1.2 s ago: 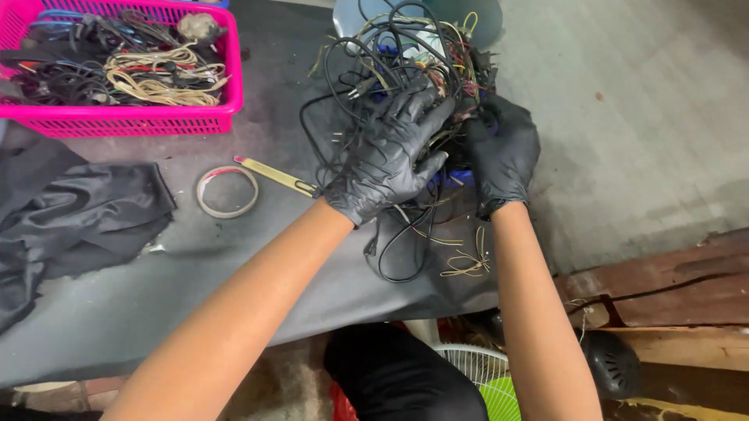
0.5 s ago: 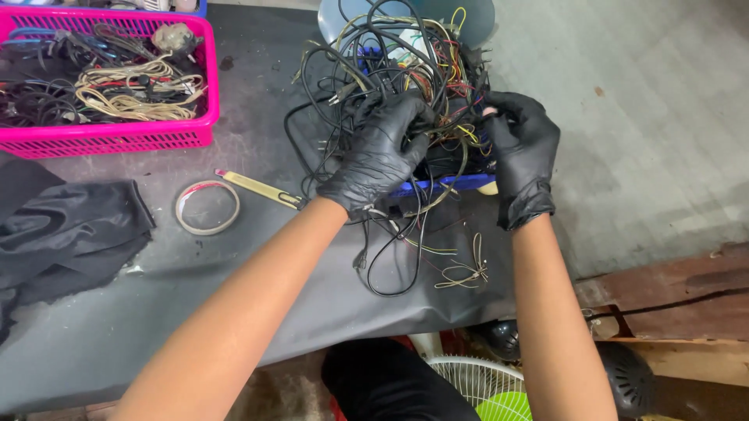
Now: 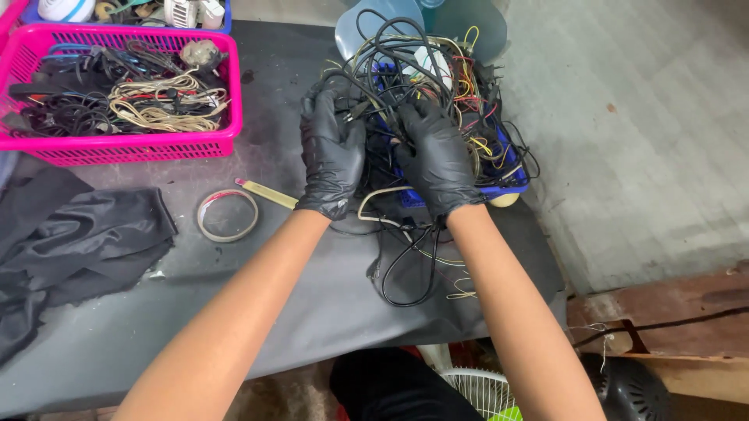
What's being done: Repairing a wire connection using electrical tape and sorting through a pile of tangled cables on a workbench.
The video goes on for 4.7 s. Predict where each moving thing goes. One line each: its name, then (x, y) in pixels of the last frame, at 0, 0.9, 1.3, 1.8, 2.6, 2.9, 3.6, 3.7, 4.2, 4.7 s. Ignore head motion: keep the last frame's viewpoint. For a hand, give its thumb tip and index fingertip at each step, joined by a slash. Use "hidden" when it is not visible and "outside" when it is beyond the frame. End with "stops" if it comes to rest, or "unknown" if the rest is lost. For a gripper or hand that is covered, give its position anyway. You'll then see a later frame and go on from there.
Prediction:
tangled pile of black cables: (412, 117) (411, 125) (412, 123) (414, 126) (420, 132) (418, 133) stops
red and yellow wire bundle: (470, 99) (470, 99) (470, 104) (500, 59) (464, 90) (439, 87) (424, 119) (425, 117) (383, 88) (378, 121)
left hand: (358, 121)/(342, 87) (455, 184)/(432, 99) (455, 185)/(454, 106) (448, 187)/(453, 105) (429, 110)/(440, 88) (427, 82)/(433, 75) (404, 120)/(389, 110) (399, 126)/(393, 123) (376, 78)/(385, 100) (344, 105)/(342, 103)
right hand: (396, 141)/(397, 109) (435, 114)/(439, 85) (467, 109)/(475, 99) (551, 42)/(552, 32) (459, 112)/(465, 55) (436, 121)/(451, 81) (460, 98)/(476, 92) (444, 104)/(470, 80) (397, 120)/(414, 71) (431, 99)/(434, 103)

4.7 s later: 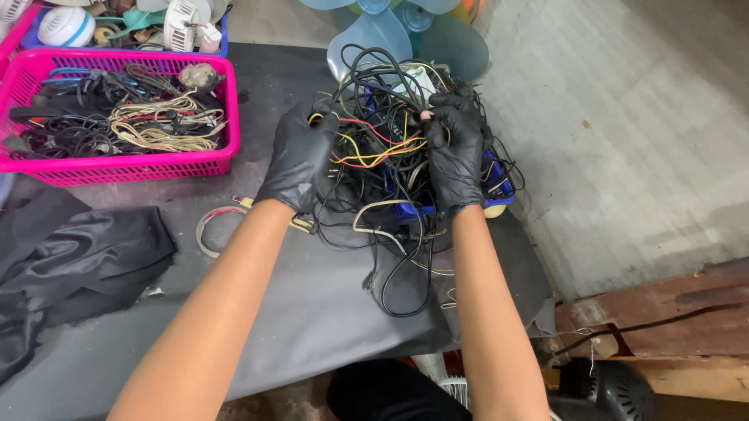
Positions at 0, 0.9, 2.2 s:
red and yellow wire bundle: (372, 144) (395, 175) (385, 179)
left hand: (336, 116)/(334, 114) (319, 67)/(335, 76) (358, 128)/(294, 67)
right hand: (420, 110)/(424, 114) (431, 124)/(443, 122) (446, 131)/(446, 139)

